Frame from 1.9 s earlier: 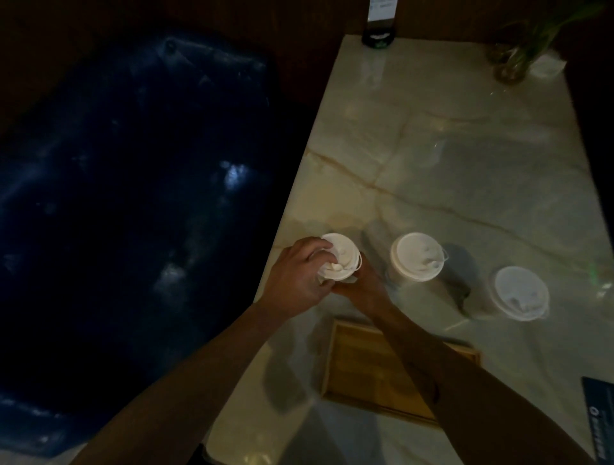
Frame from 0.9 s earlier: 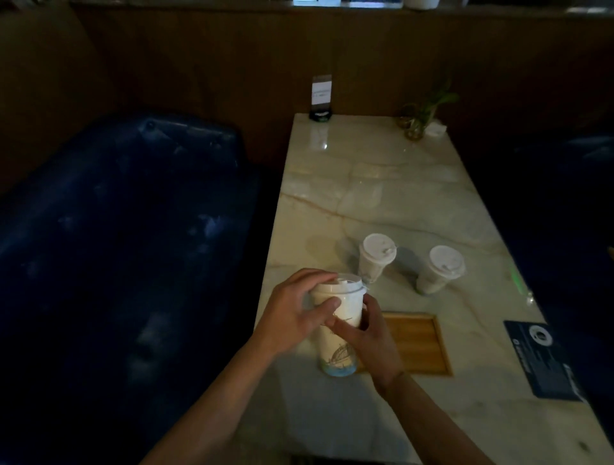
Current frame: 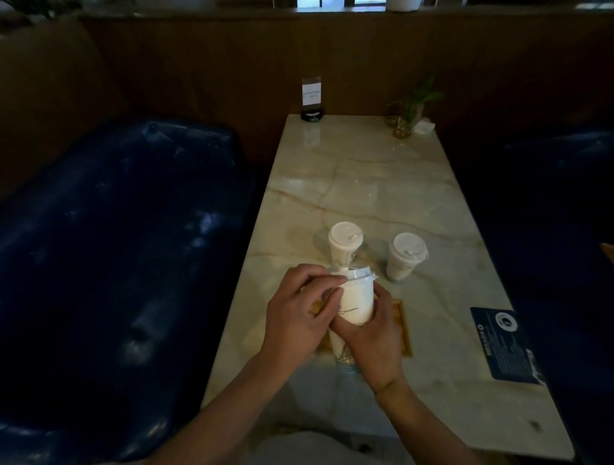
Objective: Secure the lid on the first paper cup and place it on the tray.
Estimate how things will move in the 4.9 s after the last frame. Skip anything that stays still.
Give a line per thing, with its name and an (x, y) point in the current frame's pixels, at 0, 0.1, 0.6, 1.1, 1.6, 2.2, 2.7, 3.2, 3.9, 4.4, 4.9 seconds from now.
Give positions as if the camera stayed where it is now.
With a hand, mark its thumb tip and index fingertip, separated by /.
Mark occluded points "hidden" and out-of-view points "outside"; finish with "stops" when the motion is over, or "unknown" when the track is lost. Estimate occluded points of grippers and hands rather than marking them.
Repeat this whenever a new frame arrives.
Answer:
white lidded paper cup: (351, 314) (357, 316) (357, 321) (364, 307) (350, 301) (352, 289) (353, 295) (357, 270) (359, 297) (354, 281) (361, 293)
left hand: (337, 287)/(339, 277) (343, 288)/(344, 280) (348, 298)/(347, 290) (346, 279)/(345, 271) (333, 271)/(333, 264) (340, 266)/(336, 257) (334, 267)/(331, 259) (344, 249)/(341, 243) (344, 267)/(339, 259) (350, 257)/(344, 250) (347, 263)/(342, 255)
right hand: (327, 312)/(364, 279) (332, 313)/(368, 278) (329, 316)/(360, 289) (338, 299)/(360, 271) (327, 297)/(355, 262) (328, 292)/(358, 256) (335, 301)/(362, 263) (325, 274)/(365, 242) (337, 303)/(362, 264) (324, 286)/(360, 246) (336, 298)/(358, 258)

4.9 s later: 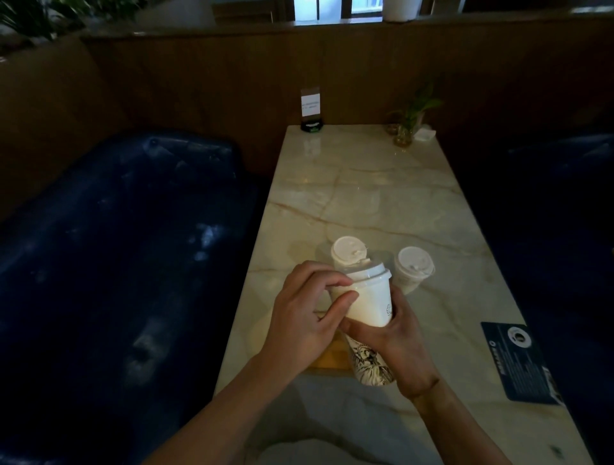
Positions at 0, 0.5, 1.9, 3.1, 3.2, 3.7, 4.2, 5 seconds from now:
white lidded paper cup: (366, 322) (363, 314) (365, 315) (376, 309) (374, 303) (375, 303) (379, 313) (371, 298)
left hand: (350, 291)/(345, 282) (352, 288)/(347, 280) (356, 287)/(350, 277) (358, 274)/(356, 266) (359, 272)/(357, 265) (362, 273)/(355, 263) (354, 278)/(352, 269) (355, 267)/(352, 259)
right hand: (339, 328)/(362, 281) (332, 319)/(366, 275) (336, 312)/(365, 280) (358, 303)/(374, 271) (349, 299)/(375, 268) (346, 300)/(369, 269) (357, 316)/(368, 274) (340, 292)/(374, 265)

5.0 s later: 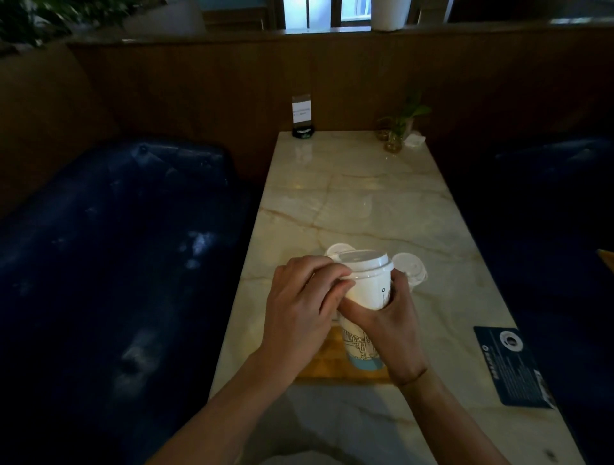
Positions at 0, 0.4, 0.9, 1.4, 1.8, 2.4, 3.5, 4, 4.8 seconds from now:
white lidded paper cup: (364, 309) (369, 319) (360, 322) (362, 320) (366, 328) (356, 319) (359, 343) (360, 348) (353, 346)
left hand: (347, 279)/(344, 269) (348, 289)/(348, 277) (344, 293)/(352, 284) (353, 295)/(349, 278) (349, 301)/(344, 289) (343, 293)/(339, 287) (335, 313)/(339, 297) (344, 314)/(346, 303) (333, 302)/(338, 295)
right hand: (333, 304)/(367, 275) (344, 315)/(363, 279) (329, 327)/(360, 283) (330, 318)/(359, 278) (343, 327)/(356, 284) (328, 324)/(341, 283) (333, 353)/(360, 295) (331, 353)/(359, 304) (327, 343)/(353, 301)

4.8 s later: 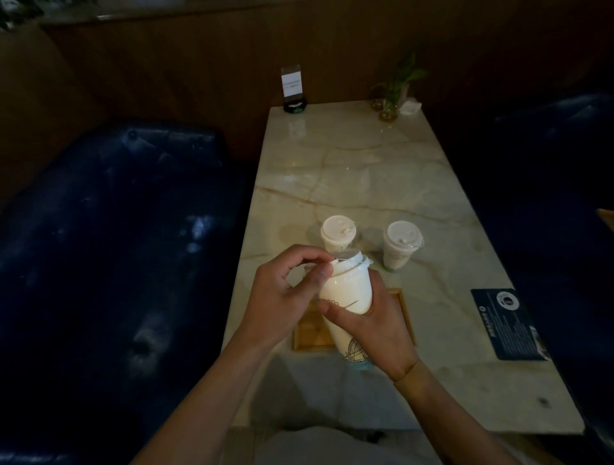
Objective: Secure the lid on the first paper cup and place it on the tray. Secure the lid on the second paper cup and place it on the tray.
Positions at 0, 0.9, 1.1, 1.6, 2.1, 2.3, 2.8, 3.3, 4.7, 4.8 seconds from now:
white lidded paper cup: (347, 307) (333, 311) (321, 305) (315, 303) (310, 306) (309, 309) (313, 305) (311, 304) (305, 309) (305, 309)
left hand: (326, 266)/(331, 260) (317, 289)/(316, 268) (311, 298)/(310, 275) (306, 318)/(303, 291) (300, 324)/(296, 296) (298, 326)/(295, 299) (287, 315)/(298, 294) (282, 312)/(296, 293) (274, 292)/(276, 293) (274, 286)/(275, 286)
right hand: (322, 306)/(347, 266) (319, 312)/(332, 283) (315, 319)/(327, 284) (310, 329)/(323, 292) (305, 335)/(315, 298) (304, 334)/(316, 298) (310, 330)/(320, 294) (309, 331)/(316, 296) (363, 333)/(368, 319) (362, 329)/(367, 312)

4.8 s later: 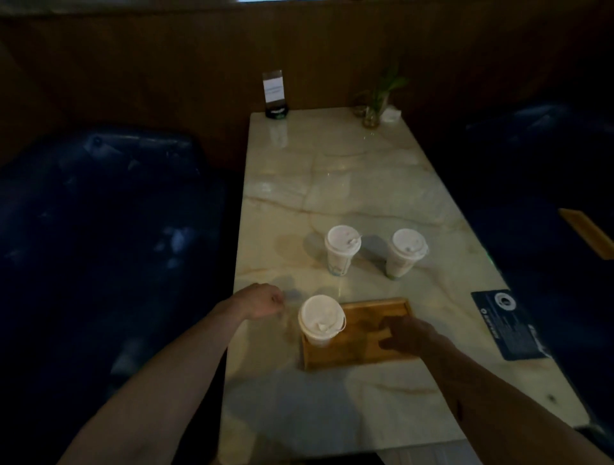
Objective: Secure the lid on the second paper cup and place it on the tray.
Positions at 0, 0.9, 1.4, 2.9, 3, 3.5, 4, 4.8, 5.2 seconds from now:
white lidded paper cup: (342, 250) (347, 247) (346, 245) (318, 303) (319, 310) (312, 323) (295, 328) (298, 324) (293, 324)
left hand: (284, 305)/(283, 304) (351, 256)/(344, 236) (350, 253)/(345, 234) (288, 267)/(293, 248) (287, 276)/(293, 258) (286, 287)/(282, 280) (270, 295)/(270, 285) (265, 289)/(266, 281) (272, 294)/(272, 285)
right hand: (379, 343)/(379, 324) (341, 274)/(353, 244) (340, 268)/(347, 242) (308, 313)/(321, 273) (307, 321)/(324, 275) (289, 331)/(317, 286) (273, 332)/(302, 283) (286, 322)/(295, 290) (267, 336)/(302, 284)

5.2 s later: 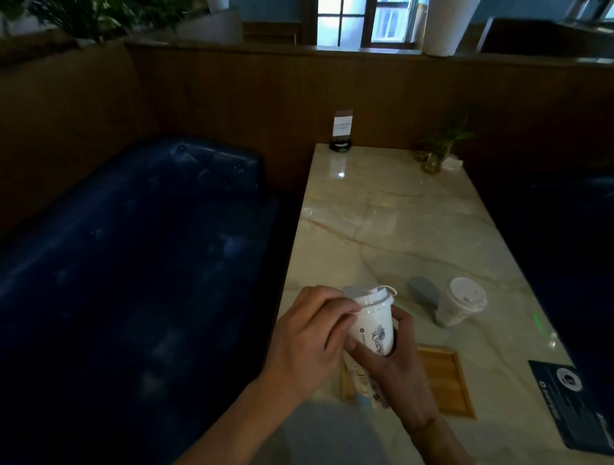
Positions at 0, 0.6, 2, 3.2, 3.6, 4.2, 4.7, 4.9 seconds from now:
white lidded paper cup: (369, 343) (378, 347) (382, 350) (378, 353) (378, 360) (380, 349) (381, 360) (376, 354)
left hand: (352, 311)/(354, 303) (351, 308)/(351, 299) (360, 316)/(355, 307) (356, 321)/(350, 312) (350, 325)/(348, 315) (362, 323)/(355, 311) (352, 326)/(345, 315) (349, 322)/(344, 313)
right hand: (345, 349)/(376, 308) (364, 347)/(378, 314) (363, 344)/(378, 306) (351, 356)/(370, 312) (357, 365)/(379, 314) (352, 358)/(379, 311) (360, 371)/(367, 319) (358, 367)/(369, 311)

